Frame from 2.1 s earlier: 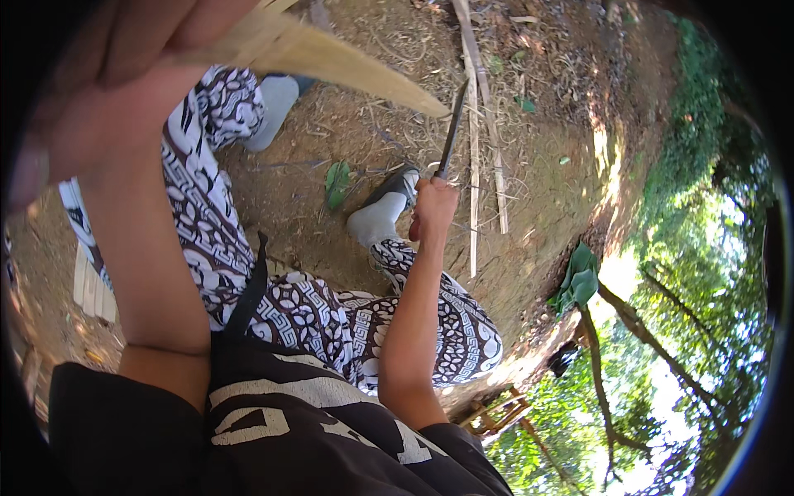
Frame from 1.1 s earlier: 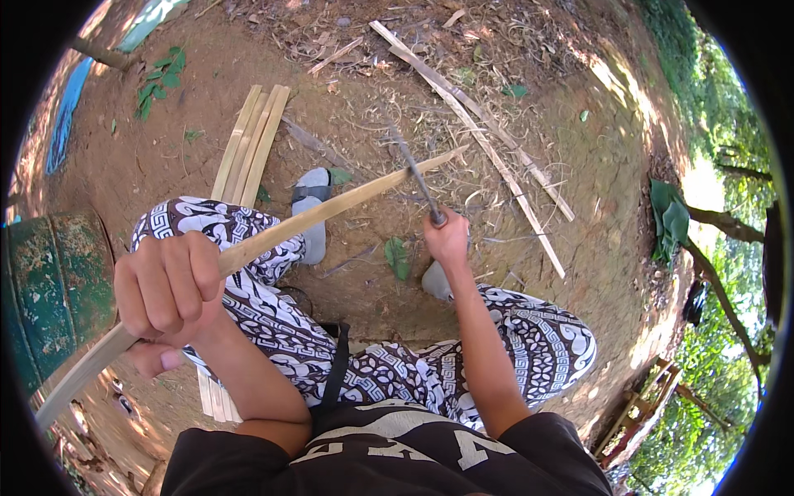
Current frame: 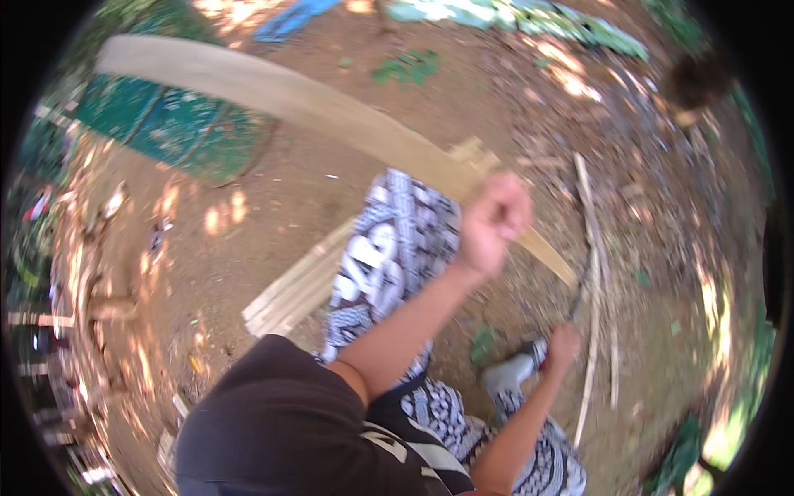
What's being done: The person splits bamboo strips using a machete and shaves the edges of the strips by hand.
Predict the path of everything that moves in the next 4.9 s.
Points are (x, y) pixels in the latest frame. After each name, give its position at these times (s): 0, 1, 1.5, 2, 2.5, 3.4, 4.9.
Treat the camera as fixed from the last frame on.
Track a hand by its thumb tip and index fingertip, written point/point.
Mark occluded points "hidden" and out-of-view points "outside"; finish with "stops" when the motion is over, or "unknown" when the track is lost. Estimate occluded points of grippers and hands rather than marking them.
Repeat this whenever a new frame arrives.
long bamboo strip: (440, 171) (489, 179) (476, 253) (479, 263) (465, 250) (444, 240) (462, 256)
machete: (579, 289) (583, 295) (576, 293) (523, 273) (536, 292) (550, 312) (578, 314)
left hand: (502, 176)/(504, 216) (546, 233)/(519, 260) (483, 272)/(436, 265) (443, 261)/(396, 246) (425, 241)/(387, 228) (404, 220)/(369, 213) (438, 251)/(389, 231)
right hand: (555, 328)/(556, 334) (552, 332)/(552, 340) (546, 334)/(546, 345) (512, 340)/(512, 348) (529, 340)/(528, 345) (544, 343)/(542, 347) (543, 320)/(536, 327)

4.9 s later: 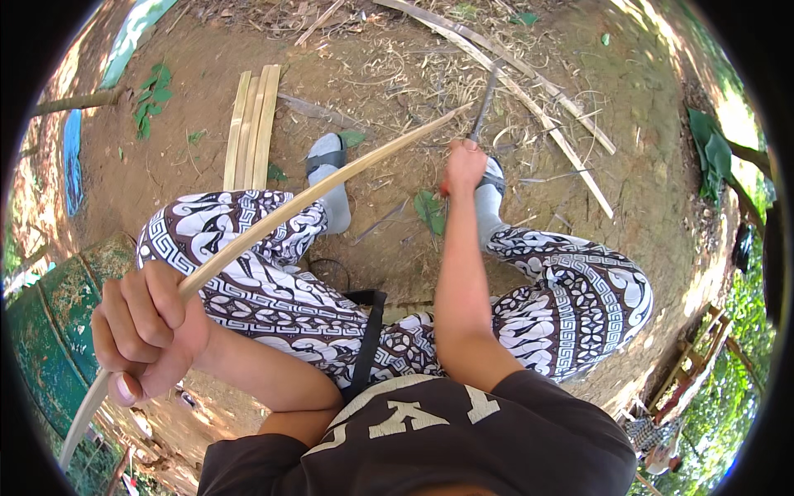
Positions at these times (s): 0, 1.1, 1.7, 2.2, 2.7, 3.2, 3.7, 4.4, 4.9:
long bamboo strip: (198, 279) (194, 283) (195, 273) (189, 251) (216, 278) (232, 300) (247, 316) (262, 315) (274, 318)
machete: (485, 105) (469, 114) (459, 115) (421, 119) (348, 137) (347, 152) (419, 167) (359, 172) (357, 195)
left hand: (128, 380)/(136, 357) (135, 390)/(132, 350) (129, 368)/(132, 340) (115, 314)/(137, 325) (172, 365)/(164, 342) (202, 390)/(176, 354) (216, 428)/(202, 381) (220, 441)/(222, 398) (222, 436)/(224, 394)
right hand: (455, 142)/(456, 153) (486, 150)/(490, 154) (481, 157)/(485, 161) (453, 168)/(455, 175) (421, 205)/(423, 206) (420, 221)/(424, 225) (443, 224)/(447, 228) (432, 234)/(435, 231) (416, 248)/(423, 243)

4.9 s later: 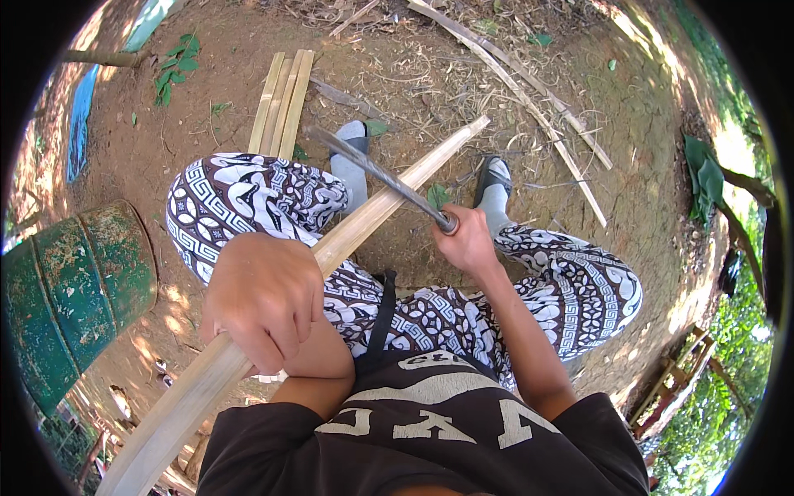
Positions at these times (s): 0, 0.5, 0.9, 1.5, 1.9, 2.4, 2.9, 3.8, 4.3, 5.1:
long bamboo strip: (323, 258) (319, 255) (329, 263) (312, 248) (313, 262) (311, 277) (303, 280) (301, 272) (296, 268) (303, 271)
machete: (382, 175) (439, 146) (438, 157) (431, 146) (336, 191) (367, 177) (372, 174) (440, 148) (466, 129) (440, 154)
left hand: (245, 387)/(251, 340) (245, 381)/(255, 335) (248, 380)/(260, 351) (239, 372)/(248, 342) (255, 379)/(247, 348) (242, 382)/(241, 358) (235, 386)/(231, 360) (238, 385)/(225, 351) (231, 379)/(218, 346) (235, 381)/(225, 347)
right hand: (434, 228)/(439, 225) (463, 205)/(463, 208) (459, 214)/(464, 217) (459, 203)/(467, 209) (430, 232)/(432, 226) (440, 207)/(441, 204) (451, 212)/(457, 212) (476, 196)/(479, 197) (489, 181)/(491, 190) (460, 214)/(462, 217)

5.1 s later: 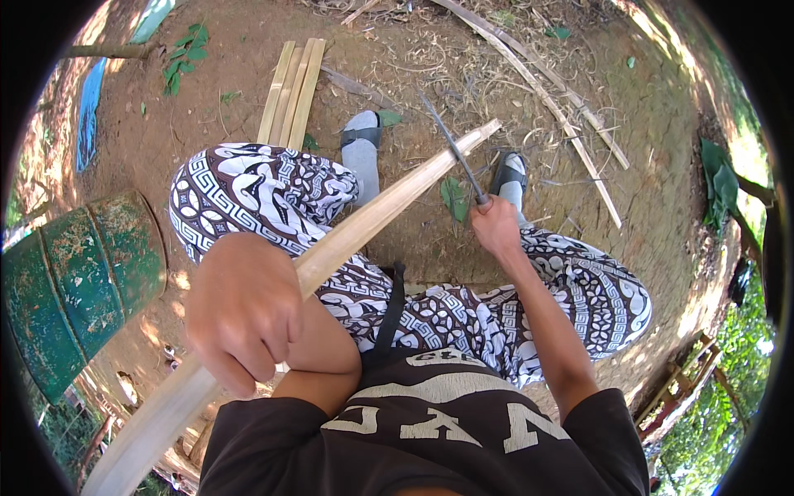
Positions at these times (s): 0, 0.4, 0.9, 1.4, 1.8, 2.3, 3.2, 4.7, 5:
long bamboo strip: (305, 275) (303, 275) (304, 274) (297, 263) (294, 260) (254, 203) (277, 246) (208, 278) (218, 276)
machete: (453, 146) (421, 158) (450, 159) (482, 133) (458, 156) (483, 133) (485, 124) (453, 13) (424, 3)
left hand: (237, 386)/(227, 353) (236, 386)/(232, 358) (238, 384)/(227, 351) (230, 378)/(216, 338) (225, 382)/(216, 340) (170, 296)/(172, 273) (221, 354)/(193, 295) (202, 314)/(202, 309) (206, 299)/(198, 286)
right hand: (472, 209)/(475, 212) (453, 222)/(459, 224) (468, 208)/(470, 208) (487, 198)/(488, 203) (475, 209)/(480, 216) (469, 185)/(473, 192) (512, 172)/(516, 175) (480, 105)/(495, 119) (466, 92)/(476, 108)

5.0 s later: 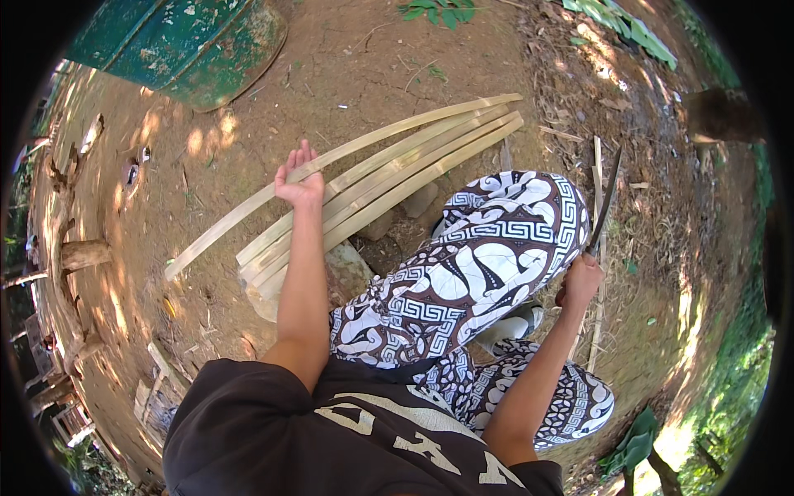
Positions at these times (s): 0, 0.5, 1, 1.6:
long bamboo strip: (316, 164) (315, 182) (369, 221) (395, 194)
machete: (608, 201) (606, 166) (607, 177) (609, 177)
left hand: (286, 163)/(296, 148) (314, 165)/(327, 155) (361, 225)/(385, 230) (379, 223)/(395, 191)
right hand: (577, 254)/(573, 265) (573, 238)/(574, 239) (575, 240)/(574, 248) (581, 250)/(580, 254)

